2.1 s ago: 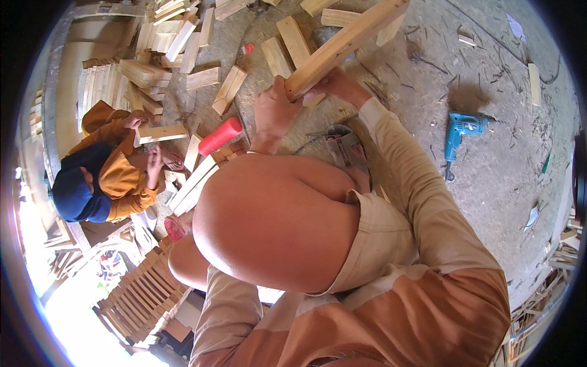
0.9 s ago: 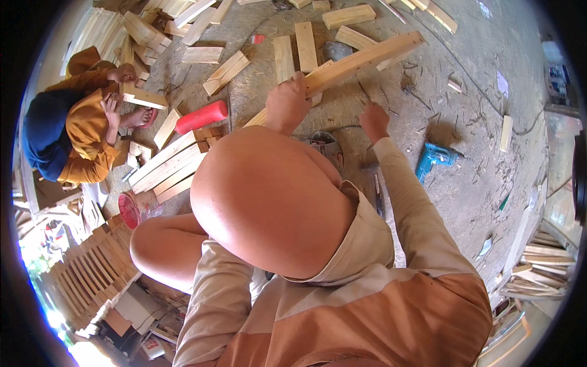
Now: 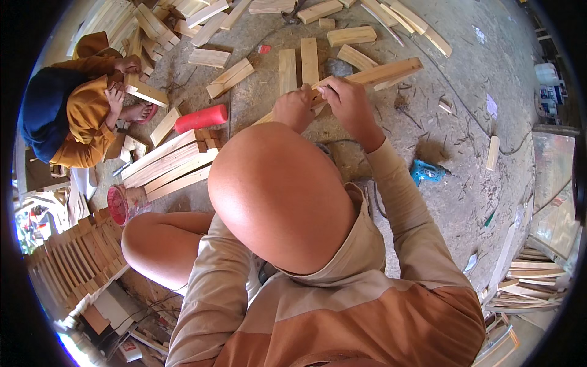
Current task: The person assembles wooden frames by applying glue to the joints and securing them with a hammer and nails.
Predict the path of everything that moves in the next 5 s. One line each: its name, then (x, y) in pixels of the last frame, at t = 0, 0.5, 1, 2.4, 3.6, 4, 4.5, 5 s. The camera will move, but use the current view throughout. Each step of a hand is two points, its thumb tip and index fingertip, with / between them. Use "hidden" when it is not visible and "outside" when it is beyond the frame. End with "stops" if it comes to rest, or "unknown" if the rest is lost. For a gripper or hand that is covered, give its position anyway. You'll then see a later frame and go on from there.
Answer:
wooden frame (curved slat with two blocks): (360, 79) (363, 78) (360, 79) (349, 85) (343, 87) (355, 85) (349, 84) (347, 86)
claw hammer: hidden hidden hidden (378, 200) (398, 96) (352, 119) (535, 182) (562, 208)
right hand: (322, 88)/(327, 91) (315, 85)/(321, 89) (306, 90)/(317, 96) (369, 202)/(373, 199) (392, 110)/(402, 99) (368, 152)/(376, 145) (395, 157)/(401, 141) (543, 168)/(503, 161)

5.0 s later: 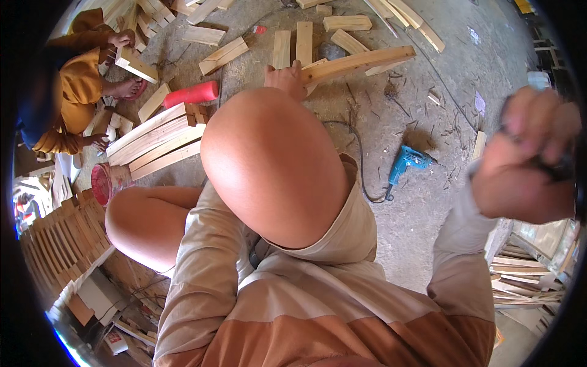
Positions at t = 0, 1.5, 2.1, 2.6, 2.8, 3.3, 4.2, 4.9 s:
wooden frame (curved slat with two blocks): (344, 66) (353, 61) (359, 63) (360, 64) (361, 63) (350, 66) (342, 68) (339, 67)
claw hammer: (555, 167) (345, 110) (333, 139) (330, 152) (330, 152) (330, 152) (332, 147) (463, 93)
left hand: (299, 88)/(296, 69) (298, 85)/(290, 73) (298, 86)/(306, 57) (312, 89)/(307, 64) (324, 86)/(306, 64) (294, 64)/(292, 45) (285, 89)/(285, 84) (283, 91)/(283, 87)
right hand: (535, 136)/(498, 128) (348, 122)/(351, 129) (333, 150)/(334, 158) (353, 124)/(357, 124) (350, 122)/(354, 121) (371, 87)/(370, 84) (333, 177)/(337, 175) (442, 108)/(435, 102)

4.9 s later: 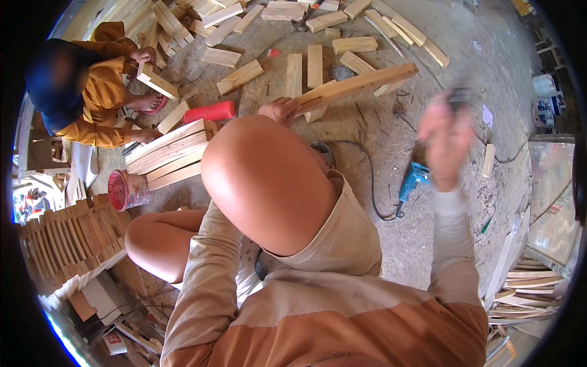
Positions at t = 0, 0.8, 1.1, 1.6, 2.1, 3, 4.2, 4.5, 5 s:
wooden frame (curved slat with two blocks): (347, 87) (345, 89) (352, 90) (336, 93) (317, 95) (312, 97) (313, 91) (314, 90) (336, 85)
claw hammer: (457, 97) (412, 105) (421, 109) (438, 116) (455, 123) (543, 143) (451, 117) (433, 115) (380, 199)
left hand: (296, 110)/(296, 107) (325, 98)/(318, 91) (345, 81)/(340, 76) (326, 88)/(321, 83) (358, 67)/(353, 66) (366, 77)/(362, 74) (367, 71)/(366, 70) (372, 71)/(369, 68) (347, 77)/(343, 71)
right hand: (435, 113)/(430, 109) (395, 165)/(398, 163) (407, 175)/(409, 168) (416, 190)/(417, 181) (437, 148)/(435, 150) (446, 112)/(447, 108) (494, 93)/(491, 96) (421, 146)/(423, 154) (371, 228)/(378, 230)

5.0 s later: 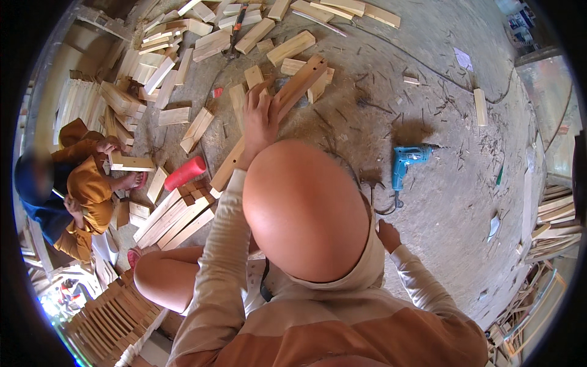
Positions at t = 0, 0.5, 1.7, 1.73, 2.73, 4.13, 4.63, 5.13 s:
wooden frame (curved slat with two blocks): (273, 112) (254, 138) (255, 116) (256, 115) (277, 86) (247, 104) (247, 103) (252, 107)
claw hammer: (372, 195) hidden hidden hidden hidden hidden hidden (270, 128)
left hand: (278, 101)/(273, 95) (288, 128)/(285, 118) (239, 148)/(230, 141) (241, 149)/(232, 142) (261, 179)/(252, 136) (261, 152)/(245, 140) stops
right hand: (372, 227)/(379, 226) (291, 134)/(290, 127) (326, 162)/(326, 158) (325, 164)/(325, 158) (280, 90)/(267, 85) (254, 214)/(252, 207) (249, 215)/(242, 214) (270, 204)/(264, 196)

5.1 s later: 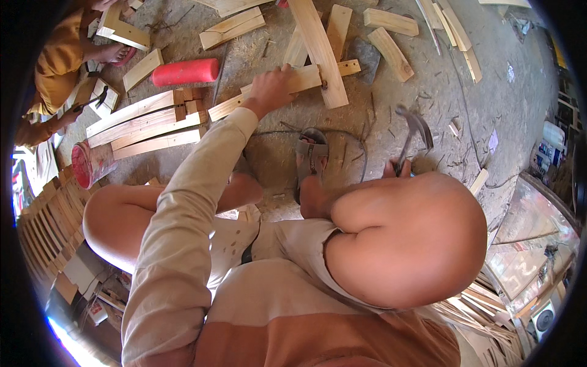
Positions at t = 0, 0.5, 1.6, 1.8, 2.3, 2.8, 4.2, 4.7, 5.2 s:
wooden frame (curved slat with two blocks): (318, 46) (323, 52) (317, 43) (317, 39) (314, 40) (369, 27) (330, 96) (347, 89) (289, 109)
claw hammer: (409, 139) (444, 60) (340, 96) (362, 121) hidden hidden hidden hidden hidden
left hand: (294, 96)/(286, 72) (295, 94)/(289, 72) (293, 94)/(288, 72) (294, 96)/(288, 72) (283, 93)/(278, 71) (390, 34)/(376, 9) (263, 113)/(260, 95) (235, 98)/(237, 87) (250, 95)/(253, 97)
right hand: (355, 220)/(353, 207) (380, 89)/(383, 87) (350, 114)/(360, 114) (357, 147)/(366, 140) (358, 182)/(372, 167) (373, 49)/(396, 23) (388, 100)/(397, 90) (380, 175)/(399, 169) (306, 92)/(313, 76)

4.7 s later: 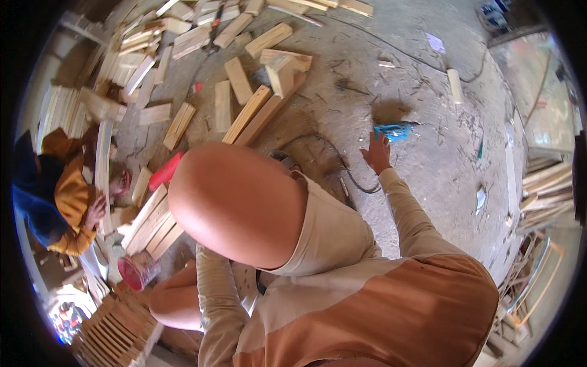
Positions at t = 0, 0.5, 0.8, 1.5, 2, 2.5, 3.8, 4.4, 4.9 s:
wooden frame (curved slat with two blocks): (271, 108) (236, 149) (273, 92) (272, 88) (247, 134) (246, 143) (250, 132) (278, 88) (236, 149)
red glue bottle: (165, 171) (165, 171) (165, 171) (160, 156) (182, 98) (175, 130) (200, 84) (285, 26) (286, 15)
left hand: (201, 165)/(202, 158) (203, 155)/(214, 158) (215, 157)/(217, 163) (217, 162)/(225, 162) (228, 153)/(215, 154) stops
right hand: (361, 150)/(371, 133) (243, 131)/(242, 118) (195, 152)/(184, 140) (171, 149)/(174, 139) (193, 60)/(184, 58) (178, 118)/(173, 95) (211, 80)/(207, 55) (283, 23)/(293, 4) (285, 13)/outside

